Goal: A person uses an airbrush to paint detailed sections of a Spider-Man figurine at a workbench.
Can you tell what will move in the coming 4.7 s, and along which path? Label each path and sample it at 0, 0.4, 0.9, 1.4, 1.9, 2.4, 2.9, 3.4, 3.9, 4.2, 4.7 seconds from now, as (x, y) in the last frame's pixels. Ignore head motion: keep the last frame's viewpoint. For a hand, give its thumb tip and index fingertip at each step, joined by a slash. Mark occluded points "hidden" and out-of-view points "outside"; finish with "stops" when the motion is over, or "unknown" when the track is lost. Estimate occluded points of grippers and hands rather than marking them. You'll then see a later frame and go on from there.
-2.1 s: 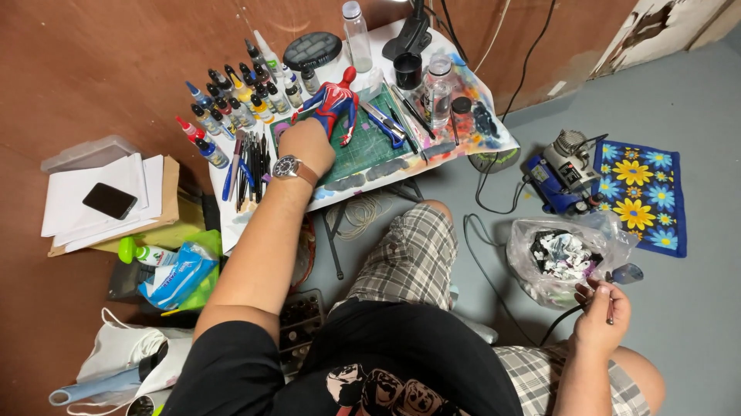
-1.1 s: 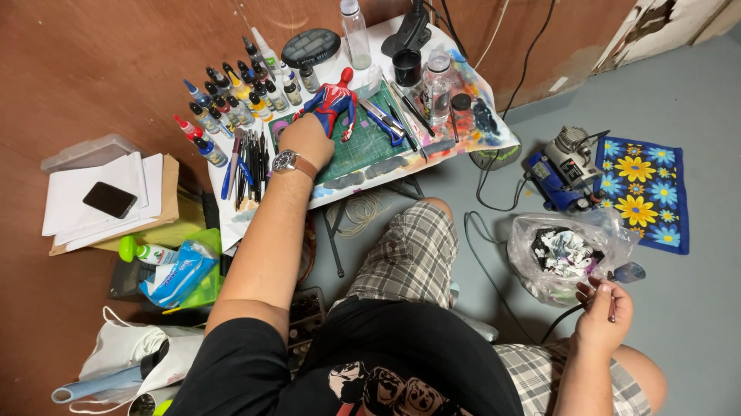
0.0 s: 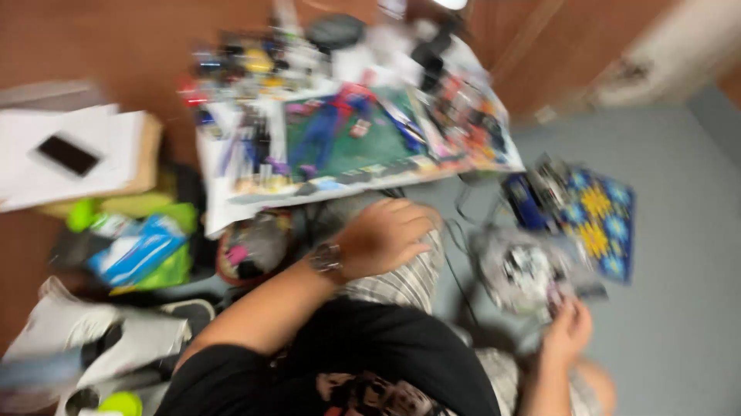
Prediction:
airbrush with blue paint cup: (575, 307) (551, 322) (555, 300) (549, 306) (549, 307) (552, 303) (551, 304) (550, 303) (552, 303) stops
clear plastic pipette: hidden hidden hidden (392, 100) (389, 103) (406, 86) (429, 64) (460, 33) (460, 47) (465, 49) hidden
left hand: (427, 245)/(427, 229) (387, 280)/(392, 272) (444, 165)/(445, 160) (437, 137)/(434, 136) (434, 138)/(429, 137) (436, 138)/(437, 144) (433, 129)/(439, 137) (475, 29)/(466, 35) (473, 46)/(472, 50) (474, 50)/(470, 57) (474, 63)/(468, 68)
right hand: (571, 305)/(574, 302) (542, 310)/(548, 303) (551, 301)/(547, 295) (539, 304)/(540, 294) (538, 305)/(538, 295) (545, 302)/(544, 294) stops

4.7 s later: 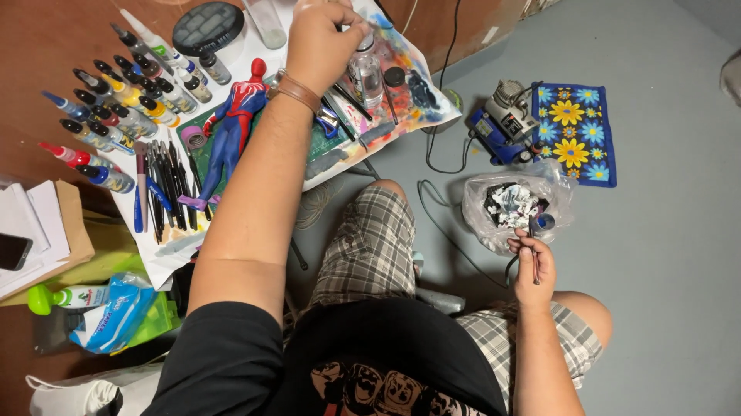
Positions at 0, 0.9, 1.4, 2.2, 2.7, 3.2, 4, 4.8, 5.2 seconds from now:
clear plastic pipette: hidden hidden hidden hidden hidden hidden (388, 47) (549, 214) (561, 212)
left hand: (365, 24)/(361, 32) (361, 34)/(349, 39) (356, 14)/(349, 22) (351, 8)/(347, 8) (359, 11)/(359, 6) outside (384, 36)/(369, 34) (555, 216)/(560, 210) (569, 211)/(570, 209)

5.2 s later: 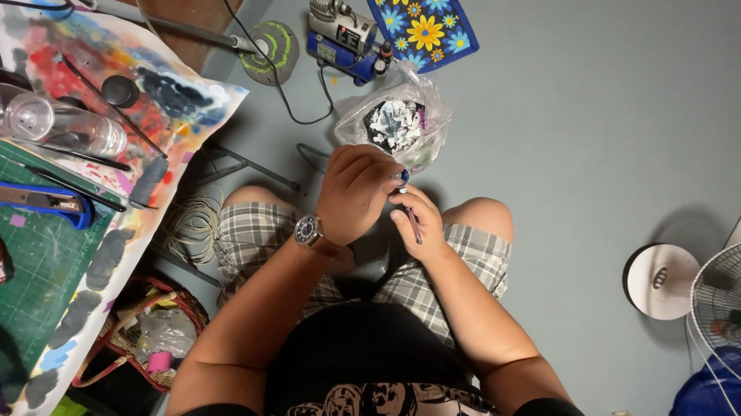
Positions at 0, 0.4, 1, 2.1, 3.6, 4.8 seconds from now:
airbrush with blue paint cup: (410, 210) (410, 211) (410, 212) (420, 205) (417, 202) (393, 195)
left hand: (400, 173)/(402, 167) (398, 171)/(400, 171) (396, 164)/(397, 168) (120, 184)/(111, 192) (270, 264)/(273, 262) outside
right hand: (393, 210)/(392, 199) (393, 210)/(392, 200) (396, 210)/(393, 199) (411, 202)/(399, 205) (414, 201)/(402, 202) (393, 192)/(394, 194)

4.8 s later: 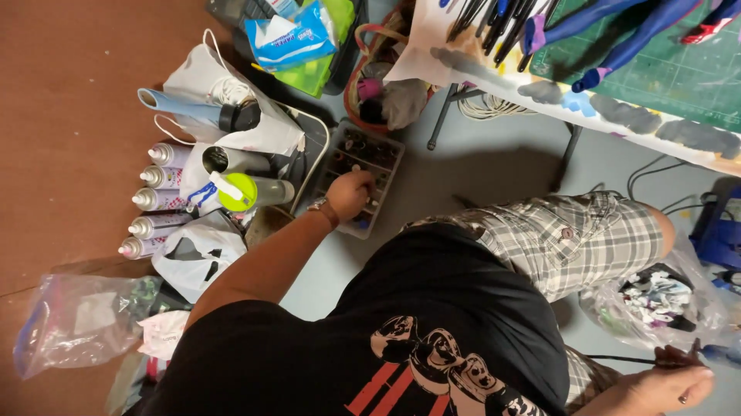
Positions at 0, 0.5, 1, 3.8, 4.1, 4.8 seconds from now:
airbrush with blue paint cup: (692, 367) (682, 364) (686, 362) outside outside (735, 375)
left hand: (361, 192)/(372, 194) (361, 235)/(358, 237) (240, 225)/(227, 216) unknown
right hand: (711, 375)/(684, 363) (697, 365)/(666, 355) (697, 361)/(669, 356) outside outside/(739, 383) outside/(720, 364)

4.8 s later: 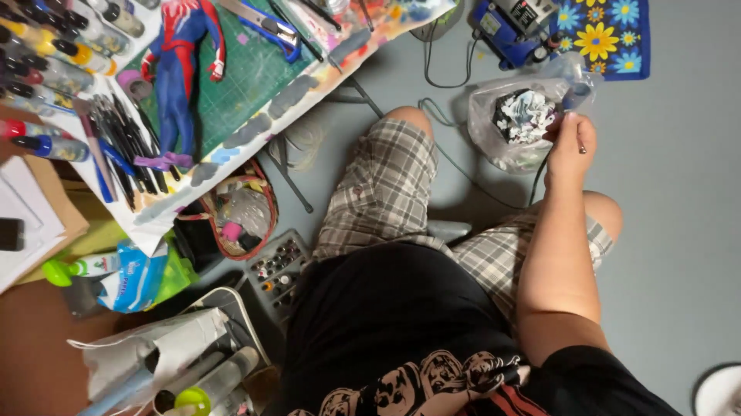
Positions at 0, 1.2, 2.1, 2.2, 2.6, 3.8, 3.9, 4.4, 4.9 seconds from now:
airbrush with blue paint cup: (574, 120) (599, 85) (605, 90) (605, 90) (605, 89) (616, 90) stops
small glossy Spider-Man figurine: hidden (534, 49) (551, 57) (548, 60) (540, 67) (543, 61) stops
left hand: (45, 337)/(63, 327) (533, 41)/(541, 40) (540, 40)/(549, 21) (537, 50)/(546, 25) (536, 70)/(544, 56) stops
right hand: (574, 115)/(561, 126) (578, 82)/(591, 77) (573, 92)/(595, 90) (573, 93)/(593, 91) (573, 85)/(589, 81) (606, 84)/(615, 73) stops

